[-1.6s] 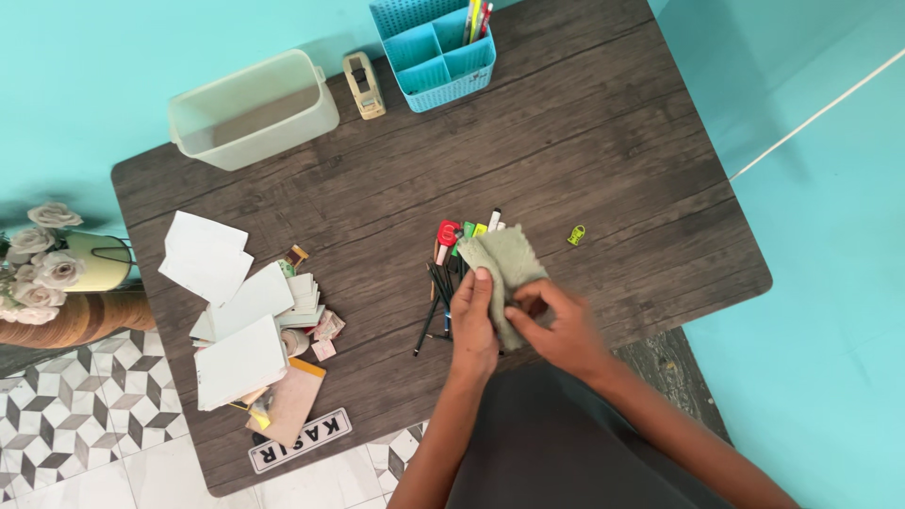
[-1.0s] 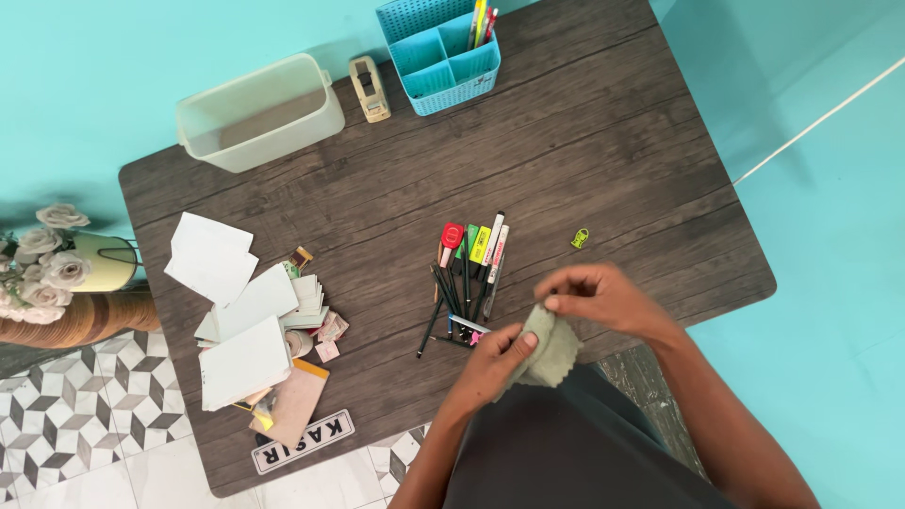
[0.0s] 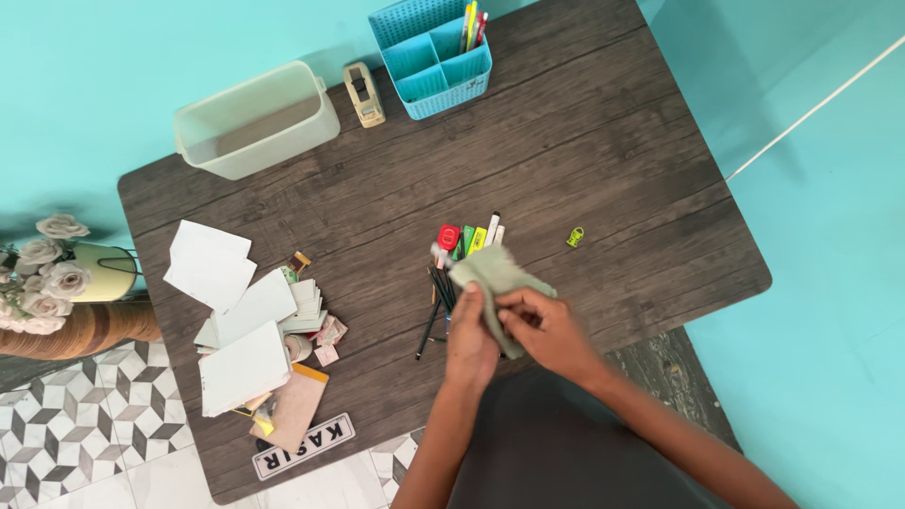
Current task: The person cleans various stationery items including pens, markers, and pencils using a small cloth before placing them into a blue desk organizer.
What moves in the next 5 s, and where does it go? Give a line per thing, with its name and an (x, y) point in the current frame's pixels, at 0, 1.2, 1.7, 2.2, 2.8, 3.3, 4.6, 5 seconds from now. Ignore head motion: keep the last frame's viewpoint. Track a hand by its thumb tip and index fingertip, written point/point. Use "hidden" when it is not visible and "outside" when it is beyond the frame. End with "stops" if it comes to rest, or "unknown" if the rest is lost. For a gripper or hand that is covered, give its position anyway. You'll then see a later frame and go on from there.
small green cloth: (498, 283) (554, 330) (539, 315) (519, 307) (519, 307) (519, 307) (525, 323) (453, 332)
light gray pen: (441, 259) (565, 276) (596, 217) (517, 74) (464, 19) stops
left hand: (470, 284)/(489, 272) (546, 322)/(553, 317) (539, 301)/(529, 301) (497, 146)/(475, 129) (475, 42)/(452, 26) (471, 93)/(455, 74) (521, 319)/(520, 314) (444, 334)/(450, 330)
right hand: (504, 317)/(498, 306) (562, 277)/(555, 277) (605, 200)/(603, 190) (534, 42)/(534, 35) outside (503, 21)/(502, 3) (531, 318)/(530, 323) (540, 310)/(537, 313)

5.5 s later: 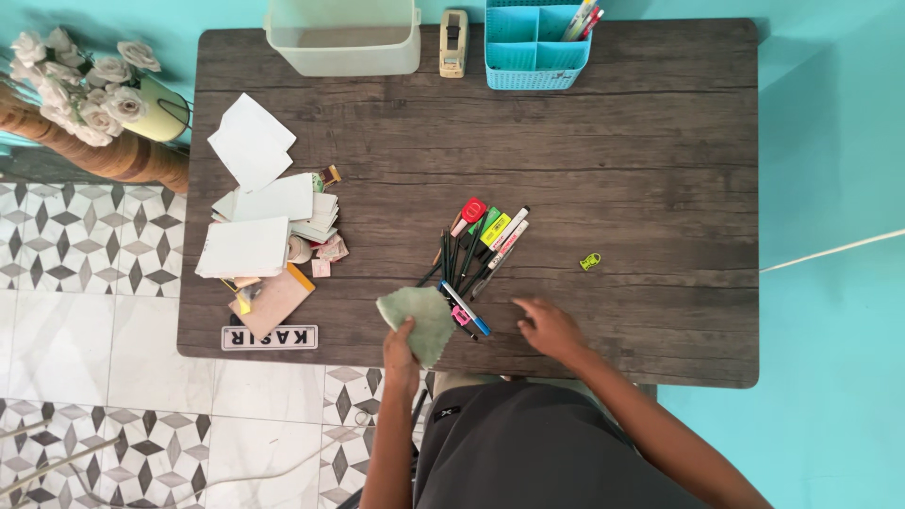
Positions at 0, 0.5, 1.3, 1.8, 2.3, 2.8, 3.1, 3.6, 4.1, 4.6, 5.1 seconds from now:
small green cloth: (420, 321) (456, 304) (490, 287) (463, 258) (485, 256) (457, 237) (480, 258) (502, 327) (482, 296) (468, 253) (485, 250)
clear pen with black tip: (485, 277) (514, 266) (465, 261) (442, 287) (441, 237) (447, 264) (470, 249) (512, 222) (559, 193) (500, 216) (450, 236)
left hand: (410, 320)/(416, 314) (444, 309)/(447, 299) (437, 274)/(467, 277) (413, 243)/(435, 238) (441, 252)/(460, 249) (409, 223)/(434, 217) (442, 246)/(463, 247) (466, 307)/(480, 317) (439, 275)/(465, 280) (423, 233)/(450, 234) (443, 238)/(468, 240)
right hand: (522, 324)/(517, 302) (500, 307)/(510, 297) (471, 303)/(477, 278) (451, 316)/(451, 294) (457, 286)/(459, 262) (450, 296)/(455, 276) (446, 294)/(449, 273) (490, 278)/(489, 269) (568, 252)/(573, 251) (461, 298)/(461, 289) (465, 293)/(464, 286)

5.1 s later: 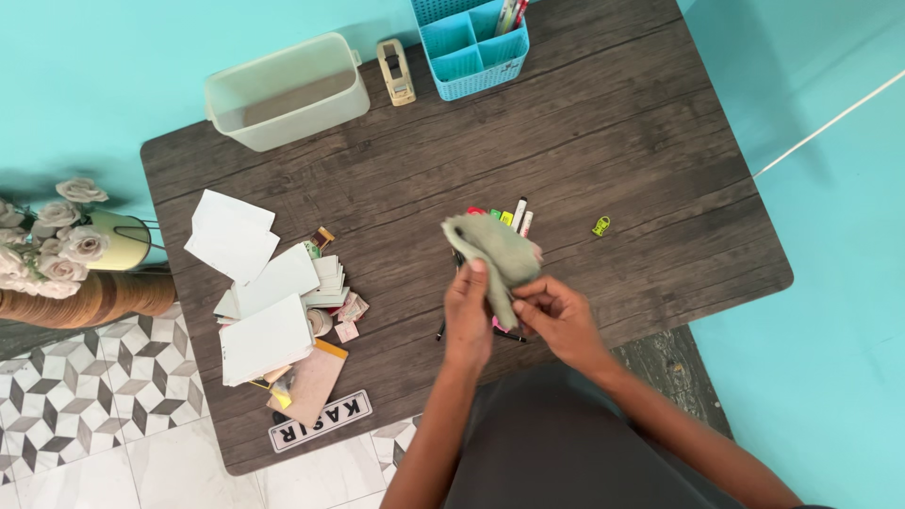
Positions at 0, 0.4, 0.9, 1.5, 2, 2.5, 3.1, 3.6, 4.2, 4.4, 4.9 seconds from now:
small green cloth: (495, 259) (535, 306) (549, 317) (543, 331) (543, 331) (543, 331) (543, 331) (541, 323) (508, 322) (459, 310) (420, 307)
clear pen with black tip: (481, 257) (525, 257) (579, 257) (567, 109) (490, 10) (493, 1) hidden hidden hidden hidden hidden
left hand: (476, 262)/(496, 254) (526, 300)/(538, 308) (543, 308)/(549, 319) (516, 214)/(513, 211) (491, 44)/(475, 35) (501, 48)/(486, 28) (533, 263)/(520, 254) (535, 317)/(526, 308) (499, 321)/(503, 315) (446, 310)/(451, 304) (408, 310)/(412, 297)
right hand: (517, 305)/(513, 299) (550, 273)/(546, 252) (609, 230)/(606, 223) (596, 89)/(596, 84) outside outside (595, 253)/(590, 249) (593, 308)/(589, 302) (523, 306)/(516, 295) (521, 297)/(519, 288) (525, 330)/(530, 319)

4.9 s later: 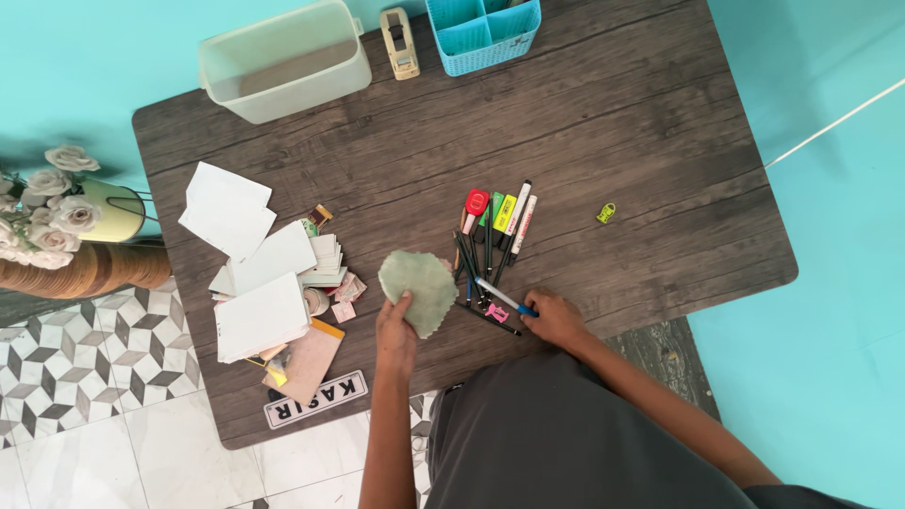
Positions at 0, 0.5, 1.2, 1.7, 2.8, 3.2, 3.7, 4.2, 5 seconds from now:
small green cloth: (419, 288) (480, 266) (475, 273) (459, 258) (519, 326) (518, 259) (451, 245) (508, 263) (519, 296)
white pen with blue cap: (506, 298) (530, 241) (478, 275) (473, 269) (586, 252) (498, 245) (490, 287) (499, 258) (657, 180)
left hand: (407, 294)/(411, 280) (446, 284)/(472, 274) (454, 272)/(469, 264) (439, 266)/(451, 251) (502, 306)/(527, 313) (505, 272)/(523, 262) (432, 253)/(459, 247) (492, 267)/(518, 261) (501, 297)/(524, 292)
right hand: (524, 318)/(530, 307) (559, 268)/(561, 260) (504, 308)/(513, 300) (520, 300)/(522, 297) (641, 225)/(636, 221) (544, 283)/(537, 273) (524, 316)/(518, 309) (534, 303)/(534, 286) (673, 230)/(687, 223)

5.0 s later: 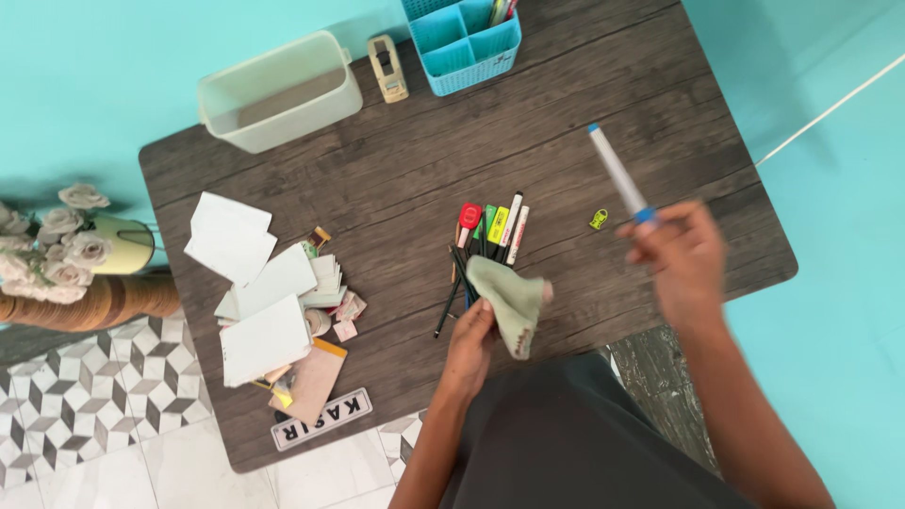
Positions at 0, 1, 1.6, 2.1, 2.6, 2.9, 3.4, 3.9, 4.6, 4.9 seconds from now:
small green cloth: (511, 301) (459, 252) (497, 275) (548, 321) (542, 314) (537, 303) (542, 316) stops
white pen with blue cap: (622, 175) (504, 299) (497, 291) (546, 312) (562, 284) (572, 281) (588, 249) (518, 246) (509, 59) outside
left hand: (488, 301)/(512, 296) (452, 265)/(476, 247) (498, 284)/(519, 278) (545, 323)/(562, 334) (533, 303)/(551, 316) (526, 303)/(548, 315) (542, 310)/(540, 323) (526, 243)/(530, 243) (500, 76)/(482, 45) (489, 42)/(472, 24)
right hand: (645, 223)/(658, 215) (517, 317)/(527, 309) (529, 306)/(536, 291) (559, 273)/(557, 269) (580, 257)/(581, 259) (601, 244)/(602, 249) (644, 230)/(644, 232) (556, 270)/(553, 270) (530, 43)/(532, 31) outside

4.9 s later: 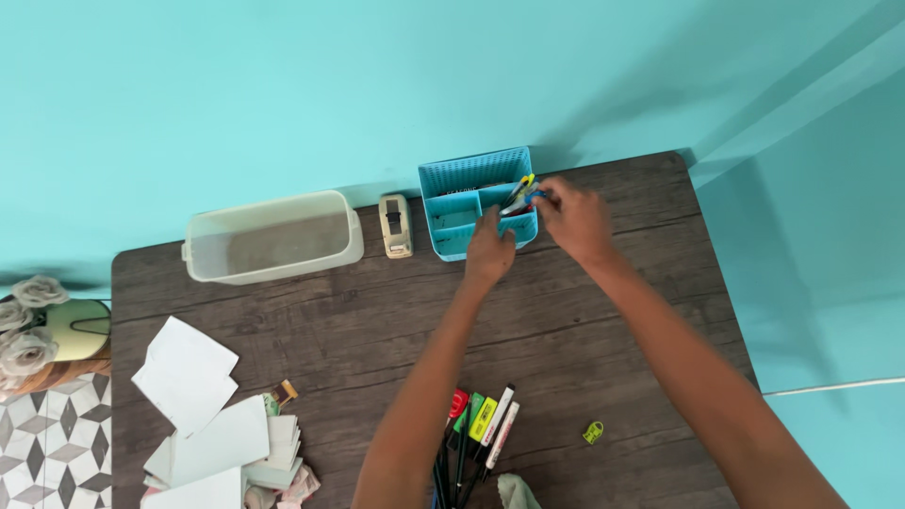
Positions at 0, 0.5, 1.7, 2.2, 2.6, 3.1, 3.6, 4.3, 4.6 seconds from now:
small green cloth: (518, 493) (518, 493) (519, 497) outside (400, 478) (344, 504) (365, 505) outside outside
white pen with blue cap: (522, 202) (515, 199) (530, 219) hidden hidden hidden hidden hidden hidden
left hand: (509, 230)/(495, 205) (515, 226)/(505, 197) outside outside outside/(384, 507) outside outside outside outside
right hand: (533, 199)/(541, 189) (521, 194)/(520, 185) outside outside outside outside outside outside outside

